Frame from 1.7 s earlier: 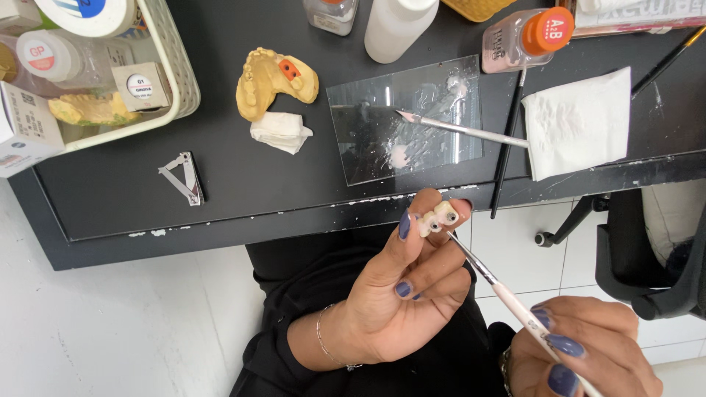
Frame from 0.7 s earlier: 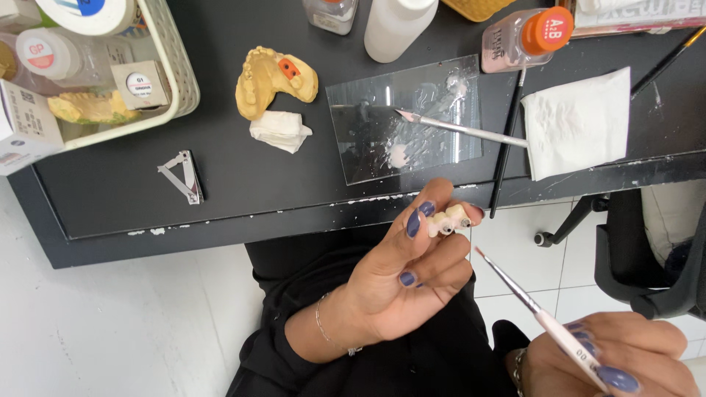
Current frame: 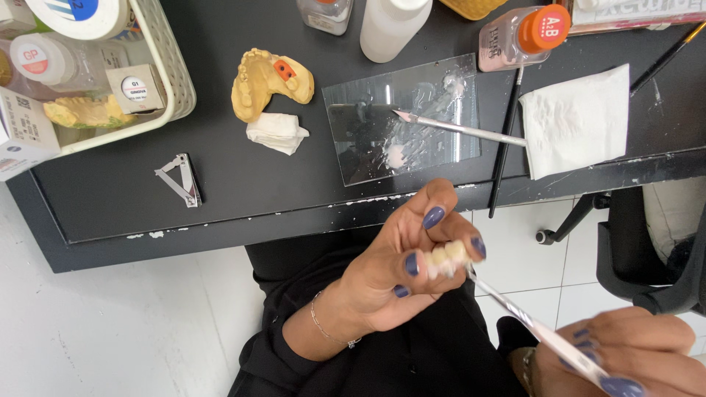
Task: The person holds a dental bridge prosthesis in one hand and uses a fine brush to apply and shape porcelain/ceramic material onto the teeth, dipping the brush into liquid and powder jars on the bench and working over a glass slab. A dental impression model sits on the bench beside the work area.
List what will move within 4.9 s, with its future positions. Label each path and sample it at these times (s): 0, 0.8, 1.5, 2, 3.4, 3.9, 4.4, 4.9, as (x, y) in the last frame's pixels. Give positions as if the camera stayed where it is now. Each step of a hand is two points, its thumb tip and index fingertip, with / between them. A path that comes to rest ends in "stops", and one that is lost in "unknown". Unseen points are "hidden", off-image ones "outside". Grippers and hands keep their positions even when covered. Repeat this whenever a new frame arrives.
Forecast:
dental bridge prosthesis: (447, 259) (442, 302) (436, 290) (437, 277) (437, 271) (439, 264) stops
fine brush with pale pink handle: (557, 344) (540, 360) (534, 355) (530, 353) (519, 353) (529, 352) (529, 349) (525, 346)
left hand: (413, 256)/(418, 228) (422, 314)/(411, 229) (409, 294)/(412, 223) (406, 275)/(422, 229) (409, 265)/(425, 228) (407, 256)/(426, 229) stops
right hand: (588, 360)/(610, 359) (604, 378)/(608, 367) (571, 369)/(571, 364) (574, 364)/(570, 360) (549, 352)/(556, 354) (573, 366)/(567, 360) (567, 365)/(563, 361) (572, 371)/(563, 361)

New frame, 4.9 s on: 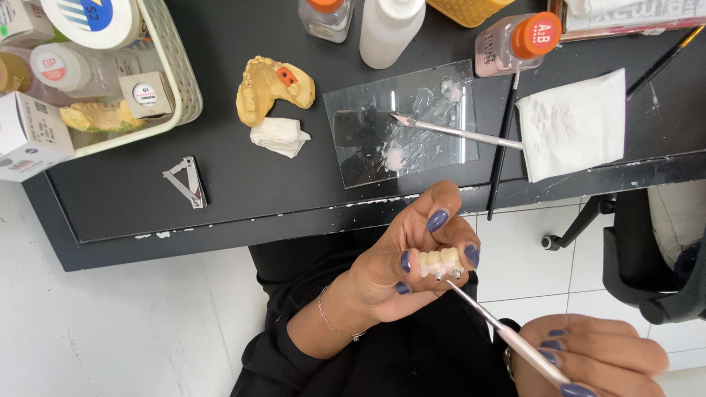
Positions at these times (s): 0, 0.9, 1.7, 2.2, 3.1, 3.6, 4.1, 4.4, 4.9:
dental bridge prosthesis: (439, 264) (445, 234) (440, 226) (441, 225) (441, 228) (444, 230) (446, 230) (446, 230) (445, 284)
fine brush with pale pink handle: (525, 350) (543, 353) (531, 329) (525, 327) (532, 337) (532, 337) (530, 334) (529, 334) (567, 377)
left hand: (406, 254)/(425, 229) (410, 231)/(432, 230) (408, 222)/(434, 221) (411, 222)/(435, 222) (409, 237)/(419, 224) (415, 238)/(421, 220) (420, 238)/(421, 221) (415, 236)/(420, 221) (428, 299)/(398, 233)
right hand: (572, 374)/(564, 365) (574, 364)/(570, 354) (569, 370)/(567, 353) (573, 365)/(561, 347) (576, 374)/(558, 360) (569, 366)/(551, 356) (557, 361)/(545, 350) (575, 370)/(562, 352) (653, 387)/(626, 385)

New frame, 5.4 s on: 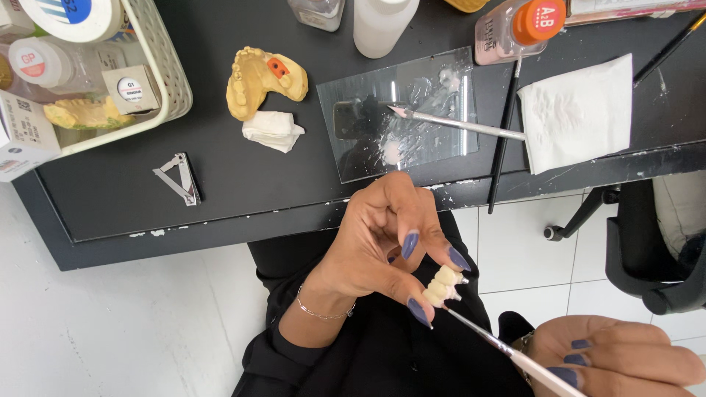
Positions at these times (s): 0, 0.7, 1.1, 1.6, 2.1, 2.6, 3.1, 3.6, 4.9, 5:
dental bridge prosthesis: (443, 286) (445, 289) (447, 293) (409, 184) (421, 177) (428, 187) (443, 262) (444, 272) (417, 235) (385, 189)
fine brush with pale pink handle: (535, 369) (542, 374) (539, 371) (601, 307) (530, 243) (537, 306) (539, 360) (529, 364) (574, 338) (619, 268)
left hand: (423, 301)/(398, 236) (426, 309)/(401, 245) (429, 308)/(403, 251) (386, 194)/(392, 177) (394, 171)/(414, 181) (402, 181)/(424, 174) (413, 262)/(447, 197) (416, 268)/(442, 217) (395, 239)/(413, 183) (363, 196)/(379, 156)
right hand: (611, 360)/(600, 366) (576, 370)/(577, 378) (590, 362)/(585, 371) (631, 335)/(635, 311) (522, 259)/(523, 237) (548, 345)/(539, 302) (567, 362)/(561, 358) (531, 317)/(547, 339) (604, 344)/(594, 315) (625, 285)/(621, 265)

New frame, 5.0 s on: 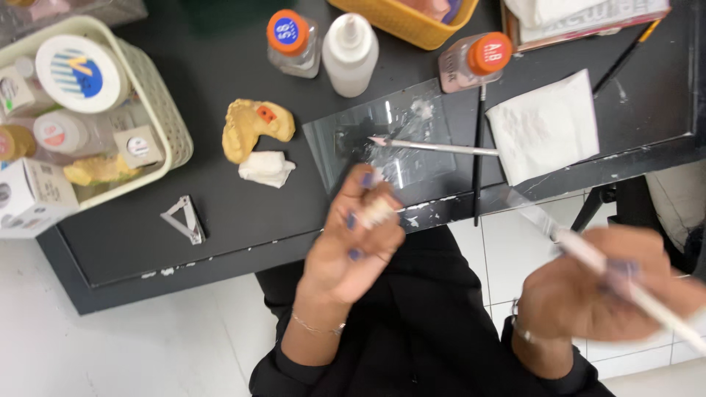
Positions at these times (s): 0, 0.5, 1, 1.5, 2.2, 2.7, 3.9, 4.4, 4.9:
dental bridge prosthesis: (375, 212) (290, 193) (303, 178) (305, 163) (295, 158) (299, 160) (331, 167) (344, 182) (348, 183)
fine brush with pale pink handle: (607, 268) (496, 174) (471, 187) (448, 187) (432, 194) (529, 191) (514, 192) (519, 196) (521, 196)
left hand: (355, 220)/(368, 181) (271, 196)/(282, 181) (284, 181)/(292, 175) (286, 168)/(294, 162) (278, 162)/(286, 157) (283, 161)/(289, 158) (313, 169)/(316, 161) (324, 185)/(325, 177) (326, 189)/(329, 178)
right hand: (613, 284)/(609, 265) (479, 162)/(490, 161) (451, 178)/(450, 162) (431, 181)/(430, 163) (432, 202)/(426, 176) (537, 203)/(531, 188) (527, 199)/(510, 188) stops

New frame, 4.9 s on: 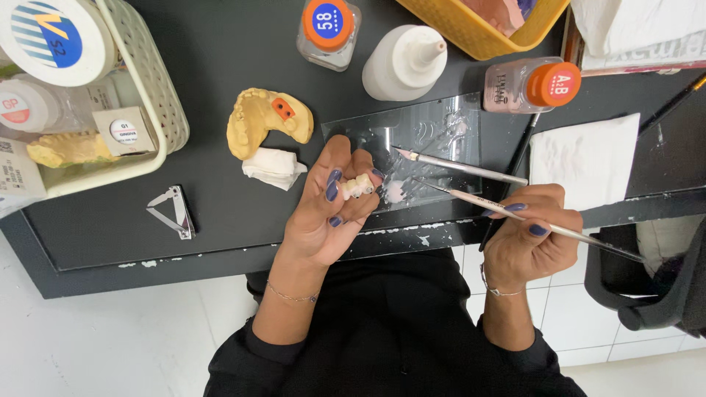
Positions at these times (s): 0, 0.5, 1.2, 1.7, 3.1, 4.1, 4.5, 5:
dental bridge prosthesis: (357, 186) (359, 186) (360, 187) (360, 186) (438, 345) (436, 358) stops
fine brush with pale pink handle: (532, 221) (531, 221) (529, 224) (520, 221) (587, 358) (584, 359) stops
left hand: (335, 192)/(336, 176) (337, 192)/(338, 177) (340, 188)/(337, 178) (338, 190)/(339, 177) (414, 347)/(425, 282) (413, 360)/(425, 300) (413, 359)/(421, 304) (418, 357)/(422, 304)
right hand: (537, 228)/(522, 209) (536, 230)/(520, 209) (526, 230)/(514, 207) (520, 226)/(507, 202) (657, 382)/(624, 353) (635, 382)/(610, 357) (646, 391)/(623, 365) (633, 390)/(620, 367)

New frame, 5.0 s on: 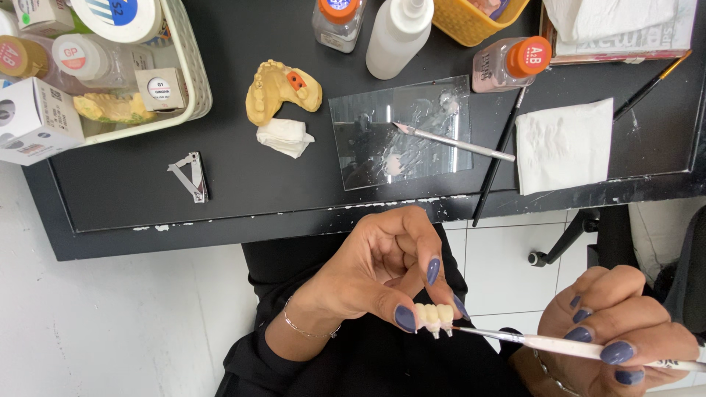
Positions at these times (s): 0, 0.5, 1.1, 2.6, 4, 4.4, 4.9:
right hand: (629, 369)/(616, 349) (628, 366)/(619, 352) (626, 364)/(614, 349) (623, 359)/(614, 344) (627, 357)/(616, 344) (634, 355)/(619, 345) (637, 356)/(623, 341)

